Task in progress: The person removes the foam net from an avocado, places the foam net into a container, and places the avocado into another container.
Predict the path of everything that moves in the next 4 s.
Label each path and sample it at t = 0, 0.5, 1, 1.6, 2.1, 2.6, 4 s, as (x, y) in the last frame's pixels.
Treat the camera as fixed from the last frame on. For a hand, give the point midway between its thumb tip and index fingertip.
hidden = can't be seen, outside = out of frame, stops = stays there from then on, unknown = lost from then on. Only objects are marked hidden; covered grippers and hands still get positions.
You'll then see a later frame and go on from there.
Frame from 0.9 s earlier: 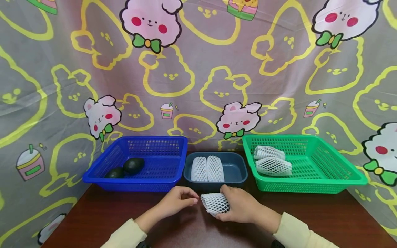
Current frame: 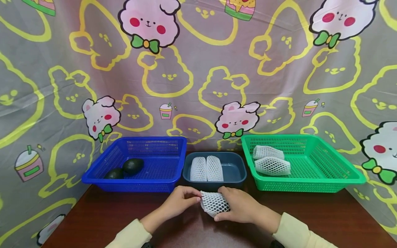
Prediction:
dark green avocado: (217, 204) (218, 205) (219, 205) (220, 205) (221, 205) (220, 205) (207, 202)
left hand: (201, 199) (203, 201) (204, 204) (208, 207) (211, 207) (209, 208) (201, 203)
right hand: (216, 206) (218, 206) (225, 206) (227, 207) (226, 207) (226, 207) (230, 205)

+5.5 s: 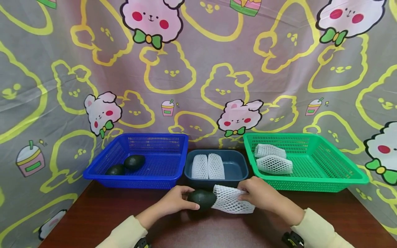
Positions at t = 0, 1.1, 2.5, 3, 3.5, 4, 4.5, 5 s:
dark green avocado: (202, 199) (199, 198) (198, 197) (198, 196) (197, 196) (197, 195) (191, 191) (173, 171)
white foam net sleeve: (232, 200) (234, 165) (228, 163) (227, 164) (227, 164) (228, 162) (230, 164) (231, 166)
left hand: (198, 200) (195, 199) (194, 198) (194, 198) (193, 198) (193, 197) (186, 192) (168, 173)
right hand: (238, 199) (242, 168) (232, 166) (230, 169) (229, 169) (227, 166) (215, 157) (198, 162)

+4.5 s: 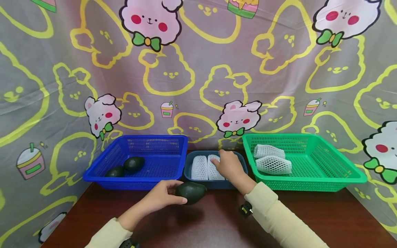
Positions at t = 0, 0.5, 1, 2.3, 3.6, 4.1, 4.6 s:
dark green avocado: (190, 192) (172, 173) (152, 157) (135, 168) hidden (136, 175) (134, 175)
left hand: (186, 193) (167, 175) (147, 159) (130, 171) unknown
right hand: (215, 158) (197, 163) (185, 170) (177, 173) stops

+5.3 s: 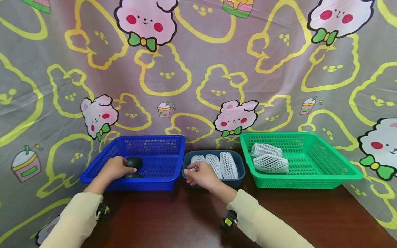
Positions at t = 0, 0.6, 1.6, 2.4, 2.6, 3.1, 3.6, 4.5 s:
white foam net sleeve: (271, 163) (271, 163) (271, 163) (271, 163) (271, 163) (263, 162) stops
left hand: (130, 168) (150, 160) (211, 170) (246, 174) (251, 173) (256, 172) stops
right hand: (185, 171) (207, 163) (251, 152) (268, 154) (268, 156) (266, 159) (267, 163) (268, 162)

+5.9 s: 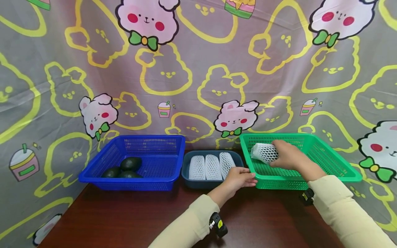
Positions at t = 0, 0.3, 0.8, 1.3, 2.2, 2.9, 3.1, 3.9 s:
dark green avocado: (267, 153) (267, 150) (262, 152) (249, 162) (223, 192) (215, 199) stops
white foam net sleeve: (265, 153) (264, 150) (259, 151) (246, 162) (220, 191) (213, 199) stops
left hand: (255, 174) (252, 176) (236, 175) (218, 175) (199, 188) (197, 196) (198, 198) (203, 194)
right hand: (270, 155) (270, 152) (263, 154) (248, 165) (224, 193) (217, 200) stops

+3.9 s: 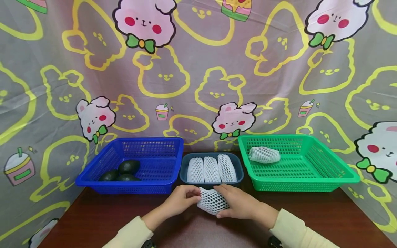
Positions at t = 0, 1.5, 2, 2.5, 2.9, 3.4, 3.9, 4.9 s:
dark green avocado: (215, 201) (217, 201) (216, 200) (212, 200) (209, 200) (203, 202) (201, 201) (195, 201)
white foam net sleeve: (213, 200) (218, 200) (218, 200) (217, 200) (217, 201) (219, 202) (219, 202) (227, 197)
left hand: (201, 196) (206, 203) (206, 203) (203, 203) (204, 204) (200, 204) (200, 204) (192, 202)
right hand: (215, 202) (224, 202) (223, 203) (224, 204) (225, 203) (228, 201) (224, 202) (233, 197)

